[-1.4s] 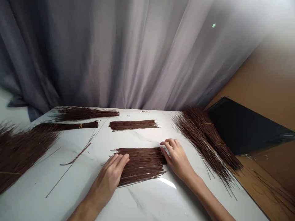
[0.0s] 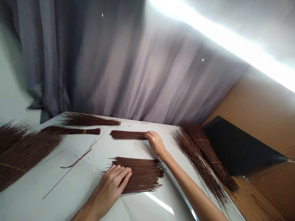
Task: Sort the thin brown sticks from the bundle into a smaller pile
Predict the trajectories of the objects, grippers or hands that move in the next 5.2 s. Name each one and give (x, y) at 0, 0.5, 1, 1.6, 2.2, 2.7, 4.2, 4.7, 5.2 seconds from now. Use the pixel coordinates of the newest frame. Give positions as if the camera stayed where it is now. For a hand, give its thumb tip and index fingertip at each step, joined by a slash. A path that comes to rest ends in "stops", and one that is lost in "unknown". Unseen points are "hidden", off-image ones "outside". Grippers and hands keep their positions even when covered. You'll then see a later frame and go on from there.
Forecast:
short thin brown stick: hidden (148, 133) (140, 157) (131, 165) (127, 166) (126, 167) (133, 175) (128, 175) (126, 172)
long thin brown stick: hidden (126, 174) (122, 173) (121, 175) (117, 176) (118, 177) (125, 184) (123, 183) (124, 182)
left hand: (128, 174)/(132, 175) (128, 174)/(134, 171) (131, 168)/(133, 171) (133, 169)/(133, 174) (131, 166)/(129, 176) (130, 167)/(129, 176) (134, 175)/(129, 189) (133, 177)/(128, 192) (133, 174)/(130, 186)
right hand: (147, 136)/(145, 138) (149, 132)/(147, 132) (155, 176)/(153, 176) (147, 184)/(145, 186) (145, 189)/(141, 190) (144, 187)/(140, 189) (150, 200)/(145, 203) (148, 196)/(144, 202) (147, 186)/(143, 188)

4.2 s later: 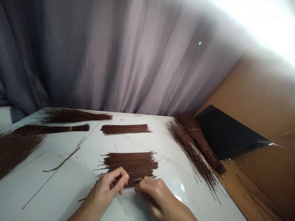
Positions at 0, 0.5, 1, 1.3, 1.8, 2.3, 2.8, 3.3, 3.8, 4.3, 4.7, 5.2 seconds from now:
short thin brown stick: (125, 173) (120, 173) (118, 171) (116, 167) (121, 174) (122, 174) (125, 176) (126, 178) (131, 181) (133, 180) (135, 177) (144, 168)
long thin brown stick: (118, 183) (114, 183) (116, 181) (113, 179) (113, 187) (115, 189) (116, 183) (117, 186) (116, 197) (113, 199) (114, 195) (123, 194)
left hand: (127, 173)/(122, 188) (126, 176)/(120, 191) (125, 172)/(124, 183) (123, 169)/(124, 175) (126, 177)/(122, 187) (129, 181)/(127, 188) (127, 178)/(123, 187) (128, 179)/(125, 185) (129, 186)/(132, 181) (129, 189)/(132, 179) (127, 184)/(131, 168) (130, 186)/(135, 170)
right hand: (144, 195)/(139, 199) (142, 192)/(138, 199) (141, 182)/(137, 184) (144, 172)/(138, 174) (151, 168)/(144, 171) (146, 171)/(135, 159) (140, 169)/(135, 168) (144, 168)/(139, 170) (145, 167)/(141, 170) (146, 168)/(141, 172) (155, 159)/(153, 156) (147, 163)/(145, 173)

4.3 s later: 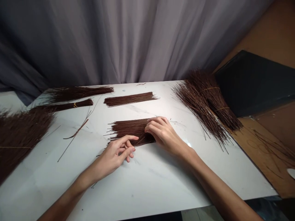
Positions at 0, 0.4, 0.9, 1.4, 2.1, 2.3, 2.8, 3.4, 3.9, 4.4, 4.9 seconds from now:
short thin brown stick: (139, 139) (141, 137) (148, 129) (146, 121) (129, 124) (137, 130) (141, 134) (140, 136) (136, 141) (210, 110) hidden
long thin brown stick: (123, 153) (123, 151) (130, 149) (128, 146) (127, 140) (132, 153) (138, 157) (138, 156) (138, 143) (214, 114) hidden
left hand: (136, 146)/(139, 139) (133, 143)/(136, 131) (136, 143)/(140, 132) (133, 136)/(136, 133) (128, 131)/(128, 132) (136, 141)/(136, 140) (144, 151)/(142, 151) (144, 150)/(141, 152) (131, 135)/(131, 129) (129, 139)/(131, 139) (128, 138)/(131, 140)
right hand: (151, 129)/(147, 132) (160, 120)/(158, 118) (151, 124)/(150, 133) (152, 125)/(149, 127) (139, 138)/(137, 135) (142, 134)/(139, 135) (142, 134)/(144, 139) (143, 133)/(143, 138) (140, 138)/(138, 145) (214, 110)/(213, 111) (152, 103)/(153, 100)

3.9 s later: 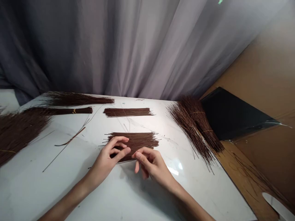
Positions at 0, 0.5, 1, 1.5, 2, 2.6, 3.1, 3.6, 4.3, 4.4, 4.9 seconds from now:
short thin brown stick: (133, 153) (198, 131) hidden hidden hidden hidden hidden hidden hidden hidden hidden
long thin brown stick: (134, 156) (201, 136) hidden hidden hidden hidden hidden hidden hidden hidden hidden
short thin brown stick: hidden hidden hidden hidden (134, 121) (137, 124) (123, 136) (119, 135) (117, 136) stops
left hand: (129, 147)/(128, 141) (125, 151)/(126, 151) (124, 150)/(126, 153) (118, 147)/(127, 146) (120, 143)/(125, 143) (121, 144)/(122, 149) (120, 139)/(124, 141) (124, 141)/(124, 145) stops
right hand: (137, 150)/(133, 158) (201, 131)/(201, 132) (150, 119)/(150, 116) (136, 112)/(134, 113) (137, 111)/(136, 112) (139, 121)/(139, 115) (141, 136)/(139, 136) (133, 147)/(128, 149) (130, 148)/(129, 153) stops

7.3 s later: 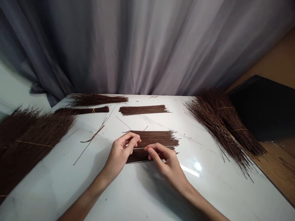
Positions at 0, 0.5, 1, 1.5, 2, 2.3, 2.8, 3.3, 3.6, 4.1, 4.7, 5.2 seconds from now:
short thin brown stick: (132, 133) (132, 132) (147, 147) (157, 167) (158, 169) (150, 149) (146, 146) (141, 143) (144, 150) (150, 153) (150, 150) (152, 149)
long thin brown stick: (130, 143) (130, 144) (142, 165) (149, 174) (149, 179) (145, 158) (146, 159) (139, 155) (142, 159) (141, 159) (140, 157) (140, 157)
left hand: (139, 136)/(140, 143) (140, 137)/(140, 143) (155, 161)/(151, 171) (160, 169)/(156, 181) (161, 173)/(160, 185) (155, 152)/(154, 161) (156, 154)/(151, 161) (150, 149)/(149, 154) (153, 154)/(151, 160) (151, 157)/(146, 160) (151, 151)/(146, 157) (150, 151)/(147, 154)
right hand: (149, 148)/(145, 152) (148, 147)/(145, 152) (161, 147)/(159, 153) (162, 153)/(161, 158) (169, 156)/(167, 162) (174, 160)/(170, 167) (170, 158)/(166, 162) (171, 155)/(163, 152) (175, 149)/(166, 149) (159, 152)/(143, 144) (164, 142)/(159, 145) (170, 138)/(160, 131)

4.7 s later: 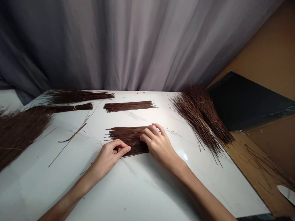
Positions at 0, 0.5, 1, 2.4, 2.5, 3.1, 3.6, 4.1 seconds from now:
short thin brown stick: (132, 146) (134, 145) (131, 136) (125, 139) (125, 139) (126, 135) (202, 119) hidden
long thin brown stick: (121, 153) (121, 153) (122, 151) (129, 143) (129, 143) (131, 142) (204, 124) hidden
left hand: (133, 146)/(128, 153) (131, 146)/(129, 150) (126, 140)/(128, 142) (124, 138)/(127, 143) (125, 138)/(126, 143) (114, 132)/(118, 133) (121, 148)/(125, 150) (122, 148)/(127, 149)
right hand: (146, 137)/(142, 140) (150, 133)/(141, 127) (131, 150)/(130, 153) (132, 148)/(134, 159) (132, 149)/(134, 160) (134, 145)/(134, 155) (204, 122)/(204, 123) (174, 119)/(173, 113)

